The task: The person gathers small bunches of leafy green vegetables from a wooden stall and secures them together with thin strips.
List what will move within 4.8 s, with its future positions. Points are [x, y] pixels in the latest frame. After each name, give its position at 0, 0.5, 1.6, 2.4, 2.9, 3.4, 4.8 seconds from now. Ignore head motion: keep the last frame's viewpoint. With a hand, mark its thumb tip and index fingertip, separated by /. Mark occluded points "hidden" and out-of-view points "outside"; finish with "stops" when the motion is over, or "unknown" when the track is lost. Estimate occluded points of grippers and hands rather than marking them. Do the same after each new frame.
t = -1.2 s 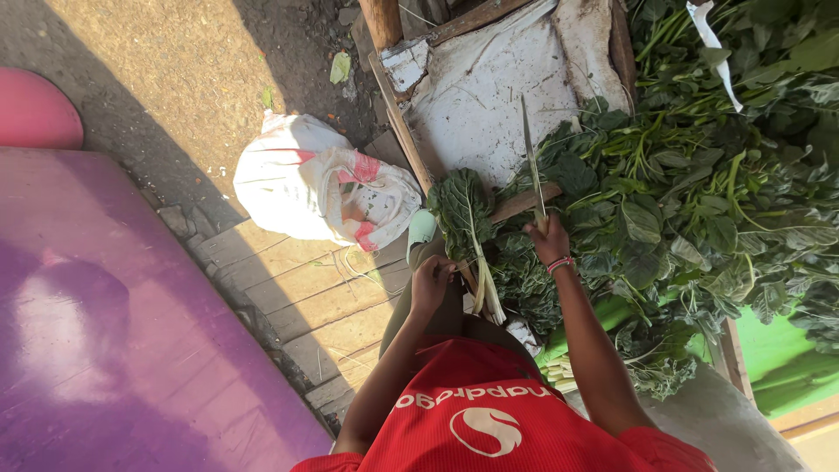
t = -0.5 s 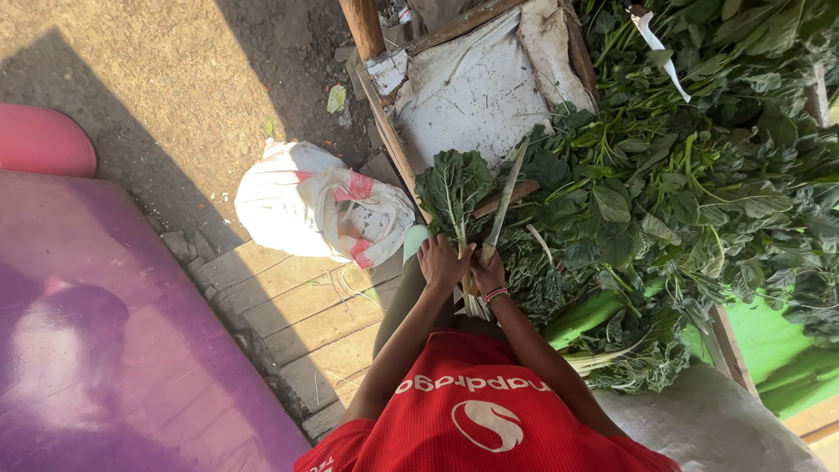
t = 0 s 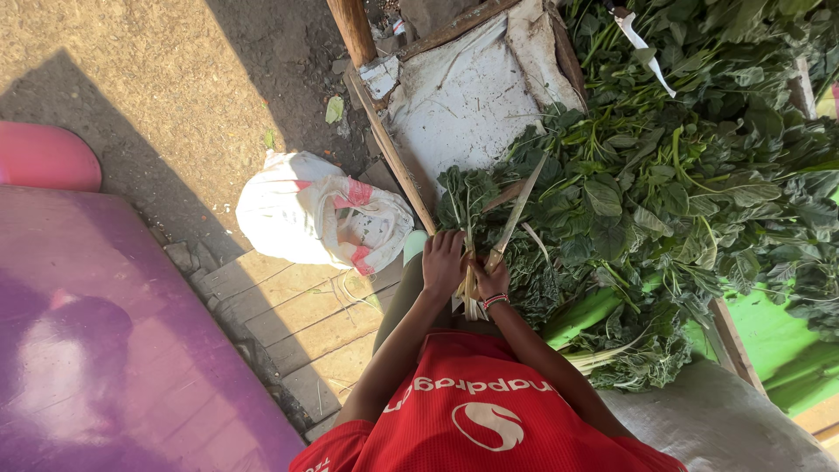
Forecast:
long knife with wooden handle: [516, 214] [502, 220] [496, 272] [612, 235] [467, 197] [471, 187] [486, 193]
bunch of leafy greens with pale stalks: [467, 228] [468, 235] [466, 239] [484, 211] [470, 252] [450, 254] [492, 331]
left hand: [466, 254]/[458, 234] [458, 252]/[452, 253] [438, 208]/[434, 194] [507, 213]/[496, 201] [485, 218]/[480, 223] [459, 209]/[459, 218] [500, 332]/[504, 326]
right hand: [469, 258]/[482, 257] [477, 257]/[488, 259] [532, 305]/[523, 279] [591, 287]/[591, 276] [506, 229]/[503, 211] [494, 221]/[497, 219] [454, 333]/[487, 331]

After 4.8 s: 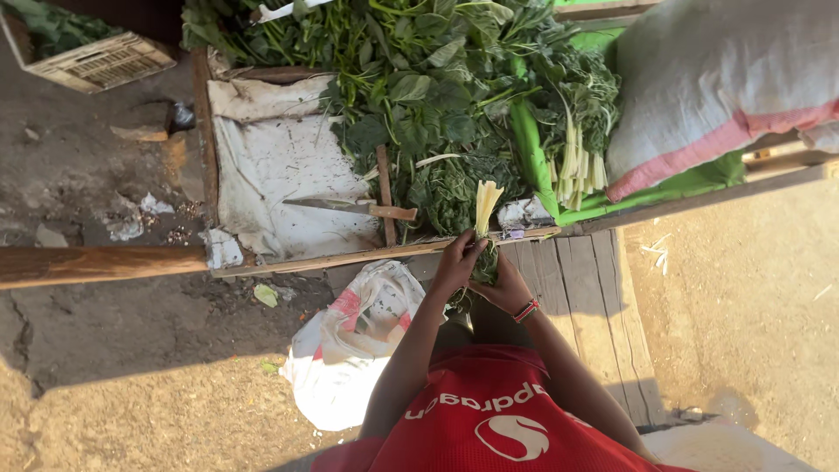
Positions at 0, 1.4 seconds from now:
bunch of leafy greens with pale stalks: [481, 249] [623, 62]
left hand: [485, 242]/[484, 233] [587, 88]/[604, 74]
right hand: [471, 284]/[482, 252] [606, 117]/[612, 92]

